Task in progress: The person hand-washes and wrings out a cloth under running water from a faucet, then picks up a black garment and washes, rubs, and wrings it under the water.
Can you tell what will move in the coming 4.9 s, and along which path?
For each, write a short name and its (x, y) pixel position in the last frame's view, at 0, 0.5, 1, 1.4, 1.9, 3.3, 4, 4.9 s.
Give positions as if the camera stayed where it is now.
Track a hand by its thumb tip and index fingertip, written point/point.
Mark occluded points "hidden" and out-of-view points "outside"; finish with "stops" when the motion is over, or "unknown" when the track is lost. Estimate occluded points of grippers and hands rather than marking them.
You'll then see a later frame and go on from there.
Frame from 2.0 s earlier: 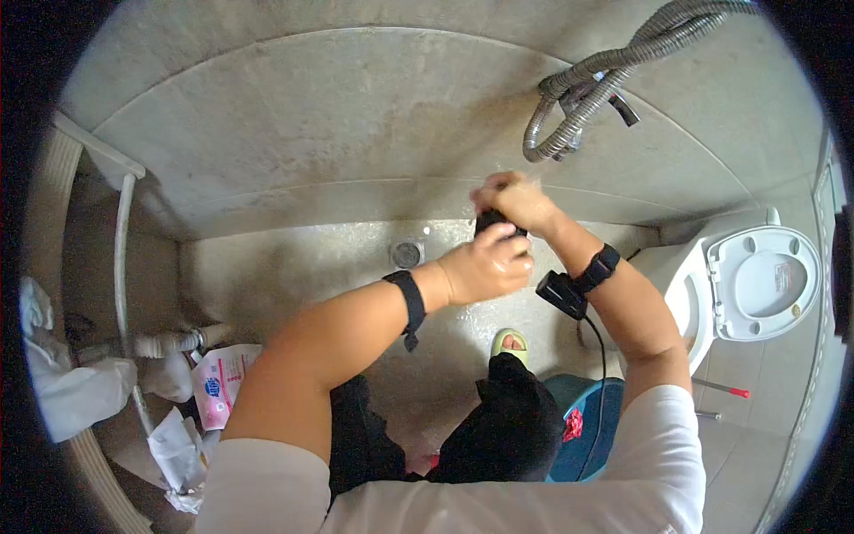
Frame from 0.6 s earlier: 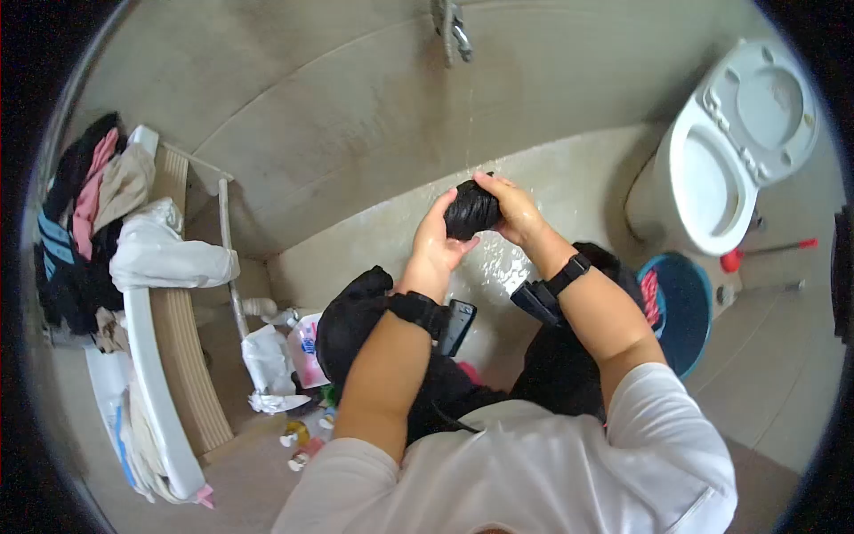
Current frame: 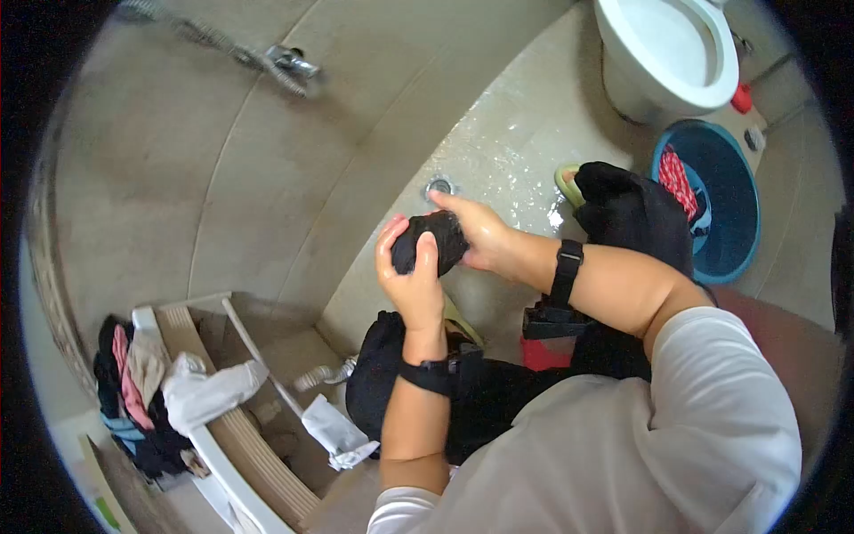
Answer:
small black wet cloth: (430, 243) (471, 290) (496, 314) (494, 317) (454, 299) hidden hidden hidden
black underwear garment: hidden hidden hidden hidden hidden (146, 485) hidden (359, 275)
left hand: (425, 232)/(405, 220) (483, 299)/(482, 292) (512, 330)/(509, 325) (522, 345)/(522, 341) (499, 341)/(514, 330) (116, 451)/(104, 455) unknown
right hand: (437, 187)/(431, 208) (439, 261)/(439, 275) (469, 294)/(475, 301) (466, 296)/(478, 303) (461, 325)/(447, 298) (476, 291)/(454, 268) (467, 303)/(450, 281) (470, 150)/(416, 82)

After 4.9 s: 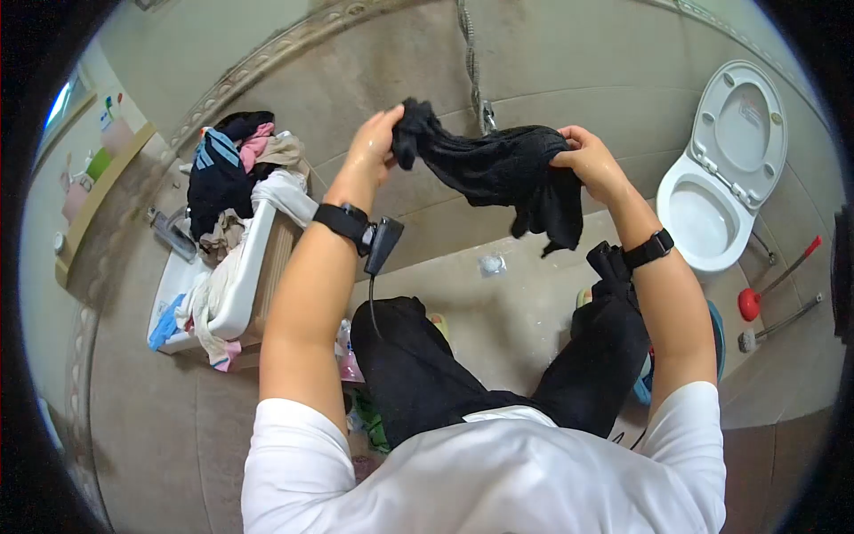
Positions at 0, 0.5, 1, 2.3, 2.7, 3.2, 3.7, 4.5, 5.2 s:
black underwear garment: (504, 171) (516, 208) (480, 190) (508, 177) (505, 177) (488, 175) (500, 185) (493, 185) (500, 192)
left hand: (400, 102)/(409, 111) (508, 196)/(499, 169) (462, 171)/(479, 167) (492, 165)/(495, 165) (489, 165)/(491, 165) (476, 164)/(482, 167) (483, 159)/(494, 161) (479, 160)/(489, 163) (485, 173)/(496, 175)
right hand: (553, 159)/(549, 140) (506, 157)/(507, 154) (503, 167)/(504, 168) (495, 102)/(493, 109) (493, 129)/(499, 130) (500, 131)/(497, 141) (487, 157)/(487, 161) (488, 154)/(487, 168) (485, 158)/(491, 162)

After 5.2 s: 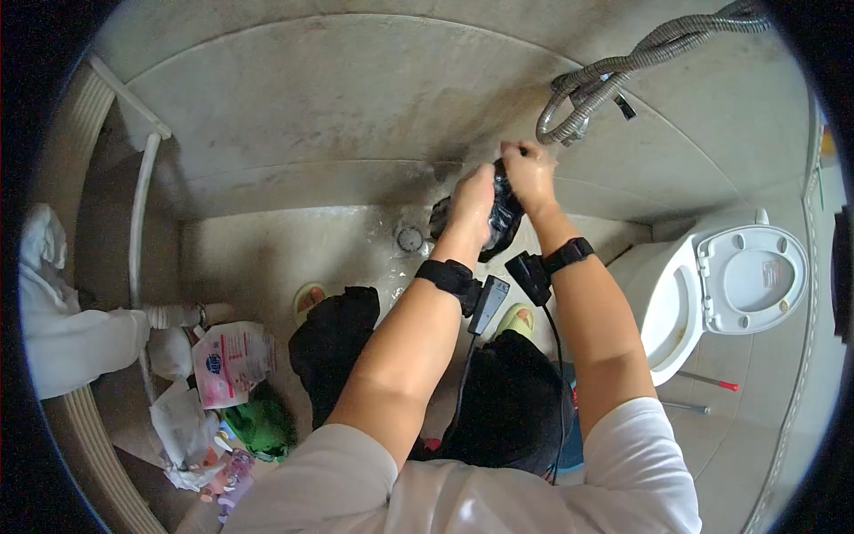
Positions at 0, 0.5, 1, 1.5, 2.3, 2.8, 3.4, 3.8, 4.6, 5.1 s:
black underwear garment: (499, 214) (475, 215) (500, 211) (509, 208) (504, 201) (514, 221) (506, 223) (507, 200) (478, 206) (510, 213)
left hand: (490, 165)/(503, 173) (470, 159)/(492, 163) (486, 153)/(502, 161) (510, 159)/(518, 172) (480, 144)/(485, 143) (515, 169)/(519, 177) (498, 160)/(510, 168) (503, 139)/(519, 151) (471, 154)/(494, 164) (512, 155)/(519, 157)
right hand: (505, 140)/(506, 144) (464, 176)/(476, 167) (493, 175)/(497, 161) (530, 152)/(533, 150) (527, 171)/(544, 135) (519, 156)/(523, 150) (504, 152)/(510, 151) (531, 174)/(523, 157) (480, 188)/(482, 173) (525, 160)/(514, 152)

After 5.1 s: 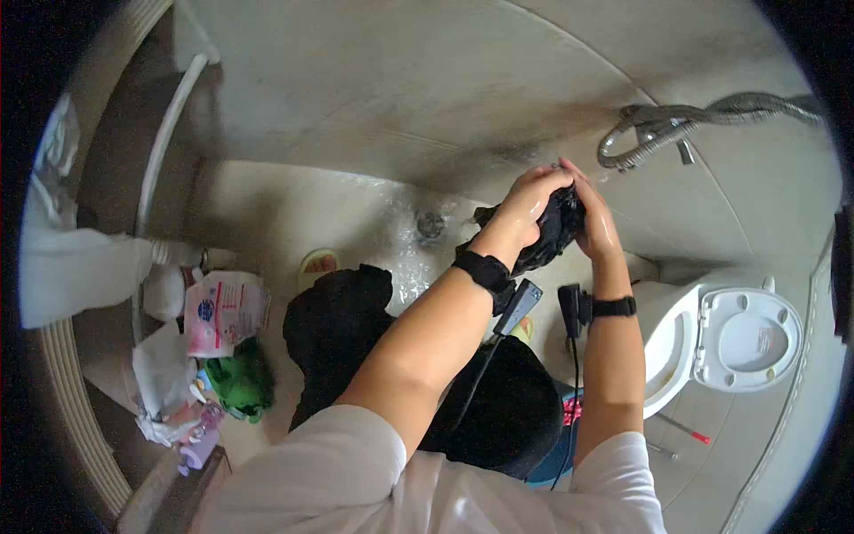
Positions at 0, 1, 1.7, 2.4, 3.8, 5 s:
black underwear garment: (550, 223) (553, 222) (510, 230) (518, 213) (539, 202) (556, 228)
left hand: (567, 168)/(572, 172) (580, 158)/(576, 156) (536, 159)/(561, 178) (533, 149)/(548, 168) (548, 154)/(561, 182) (564, 147)/(564, 169)
right hand: (577, 176)/(566, 165) (575, 195)/(572, 191) (524, 173)/(539, 175) (527, 171)/(537, 174) (542, 185)/(552, 181) (586, 189)/(568, 197)

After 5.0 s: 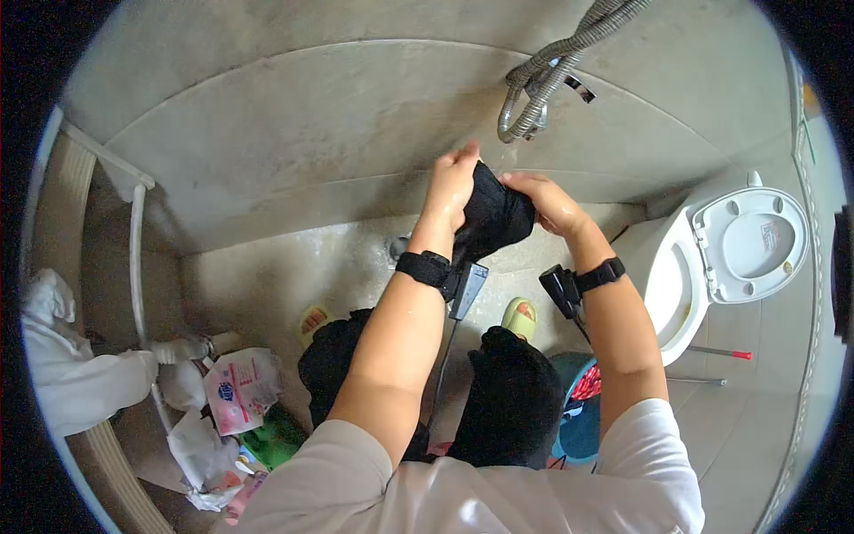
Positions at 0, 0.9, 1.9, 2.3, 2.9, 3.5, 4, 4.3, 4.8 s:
black underwear garment: (494, 216) (471, 205) (500, 200) (509, 197) (484, 214) (504, 207) (455, 210) (496, 224) (445, 225)
left hand: (472, 137)/(484, 156) (437, 116)/(445, 119) (473, 147)/(469, 133) (477, 217)/(478, 199) (484, 156)/(501, 164) (466, 177)/(478, 179) (454, 167)/(473, 172) (501, 170)/(507, 177) (442, 168)/(466, 170)
right hand: (506, 169)/(494, 182) (547, 211)/(550, 178) (552, 162)/(529, 167) (573, 140)/(546, 142) (503, 213)/(519, 157) (544, 158)/(533, 148) (448, 191)/(457, 177) (499, 174)/(491, 167) (438, 177)/(453, 175)

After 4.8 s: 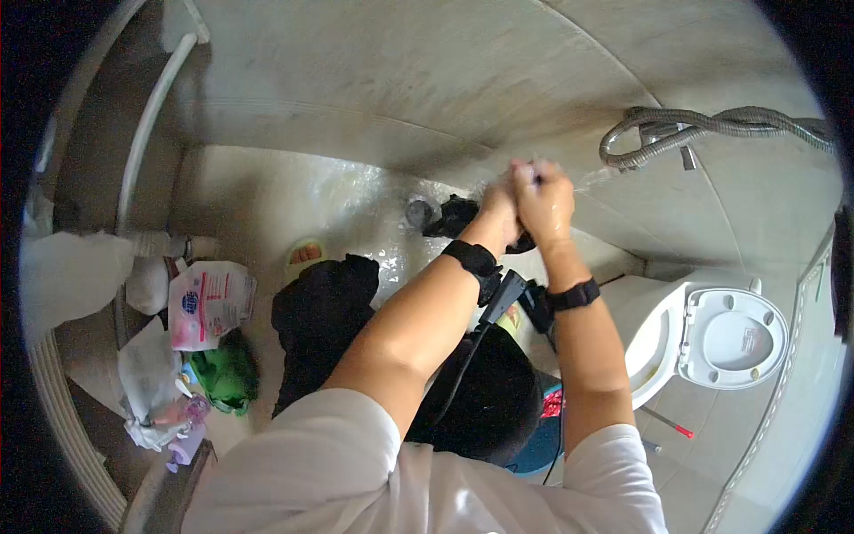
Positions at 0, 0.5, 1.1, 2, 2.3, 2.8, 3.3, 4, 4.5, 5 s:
black underwear garment: (500, 211) (518, 216) (553, 211) (559, 213) (559, 208) (534, 219) (523, 229) (560, 211) (568, 206) (575, 221)
left hand: (520, 156)/(541, 169) (521, 154)/(540, 173) (565, 164)/(559, 174) (565, 164)/(558, 150) (546, 136)/(552, 138) (542, 164)/(556, 173) (538, 151)/(549, 164) (589, 169)/(592, 155) (560, 170)/(562, 153) (573, 152)/(572, 140)
right hand: (517, 163)/(528, 167) (522, 195)/(529, 186) (582, 176)/(573, 171) (599, 212)/(607, 191) (604, 198)/(599, 181) (542, 157)/(552, 163) (537, 180)/(542, 175) (589, 215)/(591, 209) (614, 212)/(627, 198) (624, 223)/(621, 220)

